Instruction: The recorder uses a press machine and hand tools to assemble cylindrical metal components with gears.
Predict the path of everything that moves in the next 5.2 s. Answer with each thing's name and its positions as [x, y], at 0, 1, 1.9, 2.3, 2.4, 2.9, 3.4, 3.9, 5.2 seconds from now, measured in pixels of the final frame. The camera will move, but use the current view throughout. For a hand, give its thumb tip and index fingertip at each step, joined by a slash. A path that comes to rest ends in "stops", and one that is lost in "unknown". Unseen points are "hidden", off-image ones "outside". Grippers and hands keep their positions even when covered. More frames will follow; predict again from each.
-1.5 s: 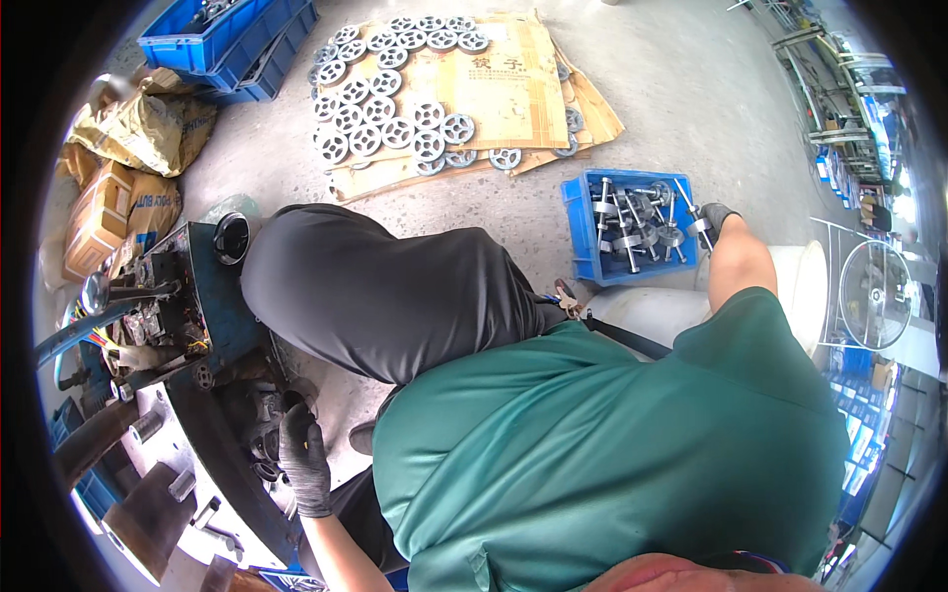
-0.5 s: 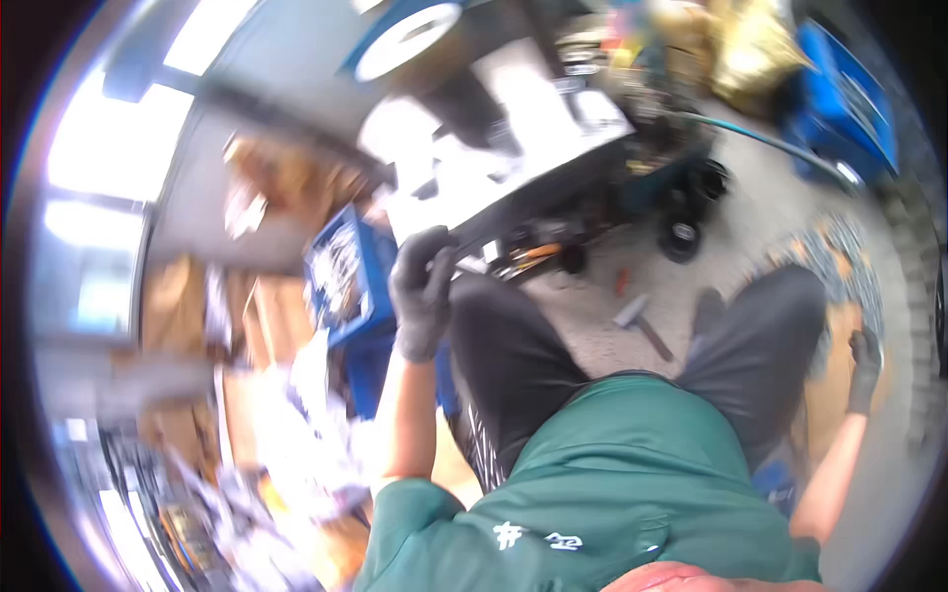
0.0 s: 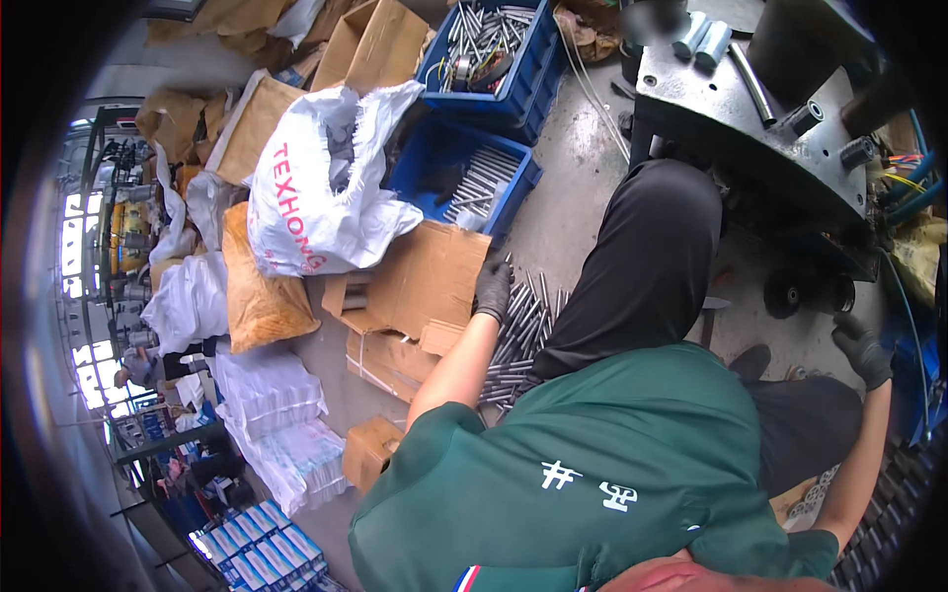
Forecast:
stepped steel shaft: hidden hidden [841, 202] [870, 173] [868, 175] [869, 228] [866, 235] [870, 383] [765, 484]
small ball bearing: [870, 145] [870, 145] [870, 145] [872, 158] [875, 161] [911, 206] [892, 246] hidden hidden
left hand: [501, 263]/[501, 262] [519, 274]/[511, 268] [855, 236]/[866, 214] [838, 264]/[863, 268] [835, 265]/[861, 268] [817, 279]/[847, 296] [809, 289]/[837, 293] [732, 67]/[730, 55] [730, 86]/[731, 67]
right hand: [840, 330]/[840, 311] [841, 350]/[840, 341] [857, 167]/[868, 149] [855, 164]/[864, 148] [863, 163]/[872, 151] [903, 206]/[900, 184] [886, 223]/[862, 211] [873, 372]/[866, 371] [771, 482]/[775, 482]

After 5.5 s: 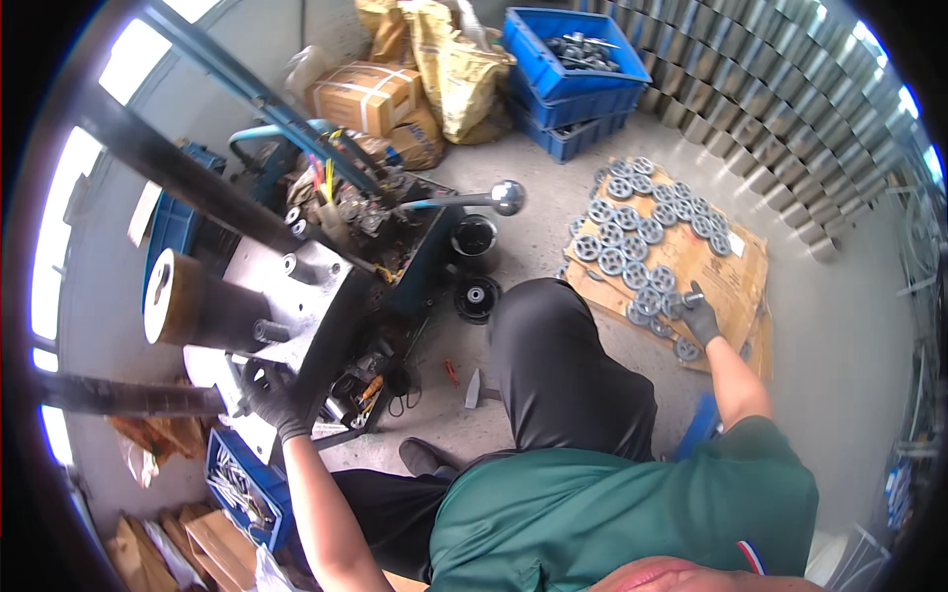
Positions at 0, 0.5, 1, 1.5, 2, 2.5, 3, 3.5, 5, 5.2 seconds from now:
stepped steel shaft: [686, 300] [687, 296] [666, 280] [677, 293] [698, 324] [750, 302] [455, 244] [382, 236] [437, 252] [423, 246]
small ball bearing: [689, 299] [687, 297] [665, 277] [677, 291] [701, 322] [753, 303] [450, 238] [378, 234] [440, 244] [424, 239]
spoked metal gear: hidden hidden hidden hidden hidden [666, 302] [366, 368] [325, 302] [322, 309] [320, 309]
spoked metal gear: hidden hidden hidden hidden hidden hidden [352, 328] [344, 263] [342, 280] [342, 280]
spoked metal gear: hidden hidden hidden hidden hidden hidden [434, 339] [378, 282] [395, 297] [397, 284]
left hand: [269, 361]/[257, 358] [272, 360]/[259, 357] [277, 356]/[260, 351] [269, 371]/[257, 366] [281, 367]/[276, 360] [290, 354]/[288, 346] [347, 345]/[355, 334] [340, 312]/[356, 319] stops
right hand: [678, 304]/[688, 284] [672, 298]/[676, 286] [663, 294]/[668, 283] [685, 292]/[692, 285] [659, 328]/[657, 321] [708, 308]/[708, 302] [422, 312]/[411, 291] [369, 273]/[374, 257] [398, 277]/[392, 271] [401, 271]/[388, 272]

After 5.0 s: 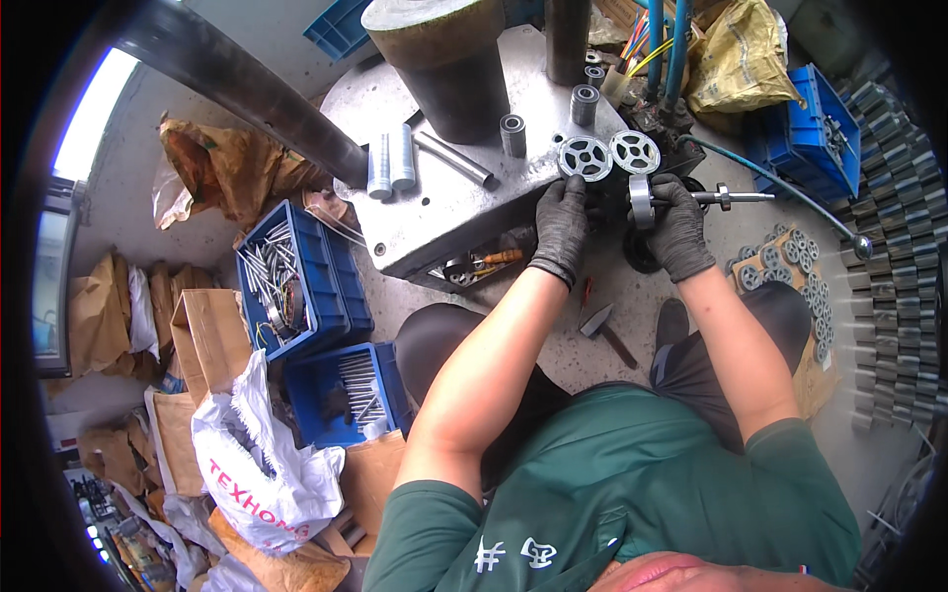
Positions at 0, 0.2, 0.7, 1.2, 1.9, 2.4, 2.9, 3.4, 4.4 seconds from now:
stepped steel shaft: [709, 198] [713, 188] [737, 215] [684, 223] [566, 220] [538, 215] [508, 195] [494, 186] outside
small ball bearing: [723, 197] [725, 185] [748, 213] [691, 220] [553, 210] [524, 204] [498, 186] [489, 174] outside
spoked metal gear: [640, 201] [662, 195] [671, 219] [650, 235] [622, 263] [592, 259] [562, 235] [533, 219] outside
steel tube sleeve: [453, 158] [453, 158] [453, 158] [453, 158] [453, 158] [453, 158] [443, 150] [441, 116] outside
blue press lever with ball knob: [785, 185] [785, 185] [785, 185] [785, 185] [785, 185] [785, 185] [764, 174] [773, 178] [775, 177]
left hand: [576, 176]/[588, 184] [579, 174]/[589, 182] [645, 216]/[635, 225] [648, 250]/[633, 244] [599, 233]/[601, 229] [571, 224]/[575, 228] [543, 200]/[547, 206] [534, 196]/[527, 188] outside
right hand: [659, 188]/[653, 179] [676, 188]/[661, 179] [683, 203]/[680, 188] [644, 212]/[661, 193] [653, 260]/[649, 220] [819, 212]/[821, 166] [816, 232]/[803, 188] [807, 228]/[801, 193] [808, 243]/[798, 212]

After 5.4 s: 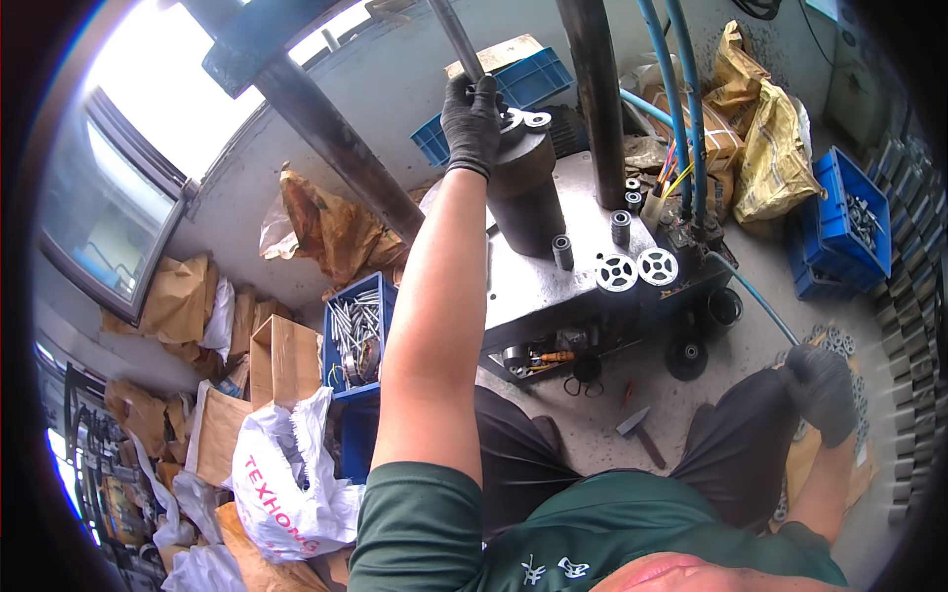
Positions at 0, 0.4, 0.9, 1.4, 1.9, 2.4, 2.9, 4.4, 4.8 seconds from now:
stepped steel shaft: [480, 89] [478, 90] [478, 91] [483, 91] [489, 92] [486, 92] [485, 97] [491, 106] [492, 107]
small ball bearing: hidden hidden hidden [481, 85] [488, 86] [485, 86] [484, 91] [491, 102] [492, 103]
steel tube sleeve: [455, 36] [458, 39] [459, 39] [466, 46] [471, 49] [471, 52] [469, 56] [471, 64] [472, 66]
blue press lever with ball knob: [763, 303] [765, 305] [765, 308] [762, 307] [771, 257] [770, 281] [764, 293] stops
left hand: [492, 78]/[484, 76] [493, 79]/[484, 79] [495, 84]/[476, 76] [498, 94]/[475, 77] [498, 94]/[480, 86] [499, 93]/[483, 86] [501, 89]/[485, 86] [478, 102]/[492, 96] [479, 102]/[493, 94]
right hand: [788, 371]/[795, 365] [787, 370]/[796, 366] [788, 369]/[796, 364] [790, 367]/[796, 365] [812, 234]/[810, 220] [807, 312]/[796, 297] [798, 348]/[791, 330] [798, 353]/[792, 338] [797, 358]/[790, 339]

